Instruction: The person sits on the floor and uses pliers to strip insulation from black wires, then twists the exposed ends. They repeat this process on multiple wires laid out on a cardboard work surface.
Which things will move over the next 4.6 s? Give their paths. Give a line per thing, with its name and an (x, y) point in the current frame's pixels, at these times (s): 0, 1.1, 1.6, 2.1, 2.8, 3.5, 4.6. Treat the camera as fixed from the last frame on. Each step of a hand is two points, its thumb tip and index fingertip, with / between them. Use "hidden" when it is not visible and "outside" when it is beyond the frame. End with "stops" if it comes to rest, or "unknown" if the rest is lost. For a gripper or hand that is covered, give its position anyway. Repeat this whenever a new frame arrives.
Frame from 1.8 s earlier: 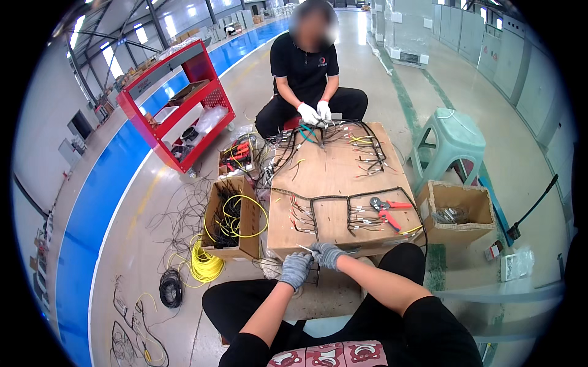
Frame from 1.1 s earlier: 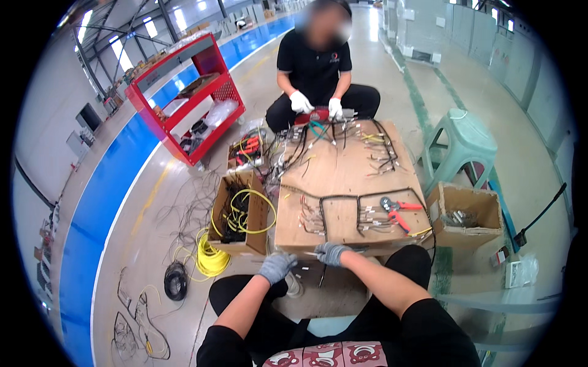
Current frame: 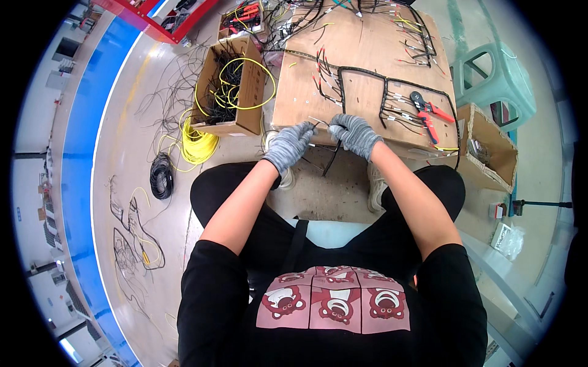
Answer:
left hand: (313, 134)/(313, 131) (324, 140)/(319, 136) (319, 124)/(315, 119) (329, 125)/(327, 126) (322, 113)/(322, 114) (319, 110)/(317, 109) (327, 119)/(323, 111)
right hand: (332, 129)/(332, 131) (339, 129)/(329, 118) (337, 132)/(334, 129) (344, 123)/(334, 105) (343, 119)/(337, 111) (340, 125)/(334, 117) (350, 129)/(333, 113)

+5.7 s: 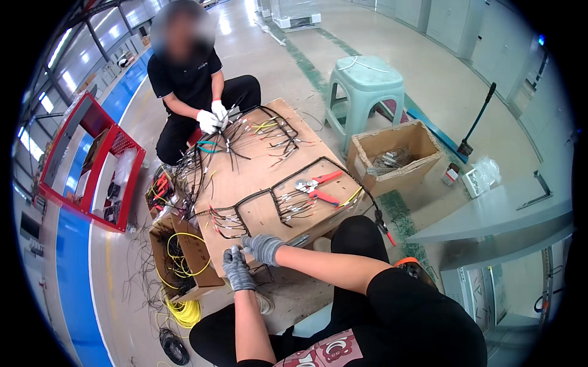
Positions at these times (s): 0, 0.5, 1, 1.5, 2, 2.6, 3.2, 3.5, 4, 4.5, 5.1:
left hand: (232, 245)/(238, 249) (242, 247)/(247, 250) (236, 249)/(231, 247) (250, 251)/(250, 252) (233, 240)/(228, 238) (230, 240)/(227, 241) (228, 241)/(225, 243) (250, 259)/(244, 255) (241, 246)/(239, 244) (233, 239)/(242, 244) (233, 240)/(236, 247)
right hand: (247, 249)/(246, 243) (252, 248)/(248, 241) (256, 248)/(249, 246) (255, 244)/(242, 235) (259, 248)/(248, 244) (263, 247)/(249, 245) (258, 248)/(244, 246) (260, 245)/(245, 239) (255, 241)/(242, 236) stops

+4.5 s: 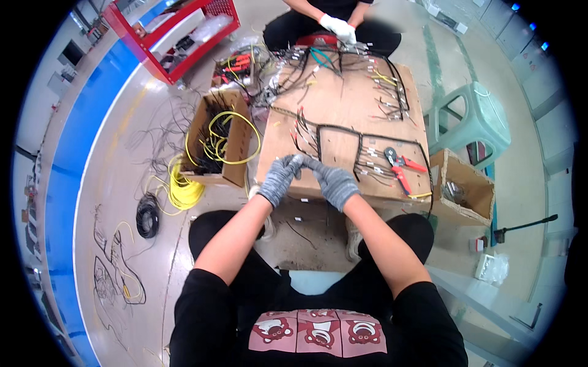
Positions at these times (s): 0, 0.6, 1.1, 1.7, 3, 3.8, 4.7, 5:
thin white stick tool: hidden hidden hidden (338, 166) (296, 181) (290, 190) (293, 180) (294, 177)
left hand: (303, 156)/(305, 165) (299, 156)/(295, 164) (304, 161)/(298, 168) (281, 164)/(277, 162) (289, 204)/(286, 201) (277, 184)/(275, 180) (290, 170)/(289, 167) (295, 196)/(294, 191)
right hand: (320, 172)/(308, 158) (315, 174)/(317, 171) (311, 173)/(313, 168) (342, 174)/(339, 168) (303, 193)/(300, 192) (300, 195)/(300, 192) (302, 189)/(302, 184) (305, 184)/(305, 180)

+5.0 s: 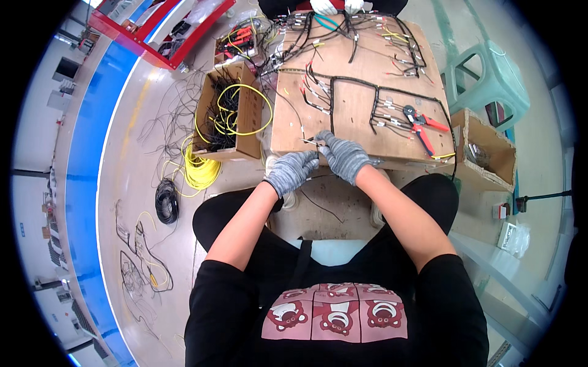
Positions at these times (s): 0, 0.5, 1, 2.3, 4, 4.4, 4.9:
left hand: (314, 162)/(313, 157) (304, 139)/(301, 133) (309, 146)/(302, 141) (301, 140)/(295, 134) (297, 141)/(289, 138) (303, 154)/(296, 150) (302, 140)/(306, 149)
right hand: (324, 149)/(323, 144) (330, 151)/(320, 144) (331, 158)/(318, 148) (324, 154)/(313, 147) (323, 154)/(310, 147) (325, 151)/(315, 144) (321, 143)/(311, 135)

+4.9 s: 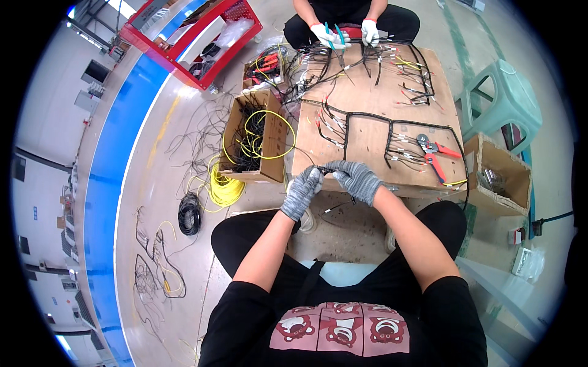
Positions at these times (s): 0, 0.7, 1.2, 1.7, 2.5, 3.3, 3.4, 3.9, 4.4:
thin white stick tool: hidden hidden hidden hidden hidden (365, 192) (354, 194) (329, 196) (324, 193)
left hand: (317, 169)/(321, 177) (309, 159)/(315, 162) (307, 158)/(314, 161) (305, 153)/(316, 156) (323, 170)/(321, 175) (310, 202)/(312, 195) (314, 201)/(315, 197) (319, 194)/(316, 188) (312, 190)/(314, 184)
right hand: (334, 172)/(325, 165) (336, 172)/(333, 163) (336, 176)/(329, 166) (330, 172)/(326, 164) (335, 181)/(339, 173) (371, 205)/(364, 199) (363, 206)/(357, 202) (338, 198)/(335, 196) (337, 194)/(338, 193)

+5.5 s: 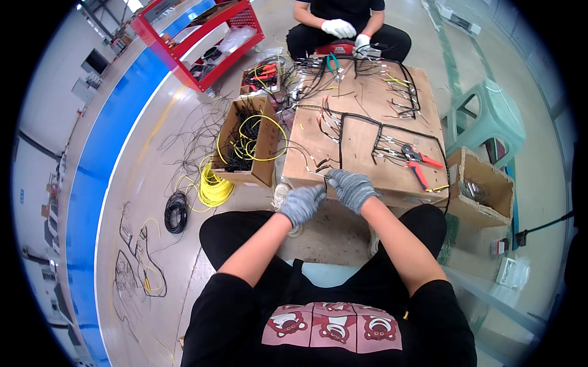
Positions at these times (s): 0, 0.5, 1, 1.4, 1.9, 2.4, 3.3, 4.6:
left hand: (323, 193)/(318, 189) (310, 172)/(305, 168) (311, 166)/(304, 160) (319, 195)/(312, 190) (319, 187)/(314, 183) (311, 168)/(311, 167) (321, 164)/(323, 171) (312, 175)/(310, 174)

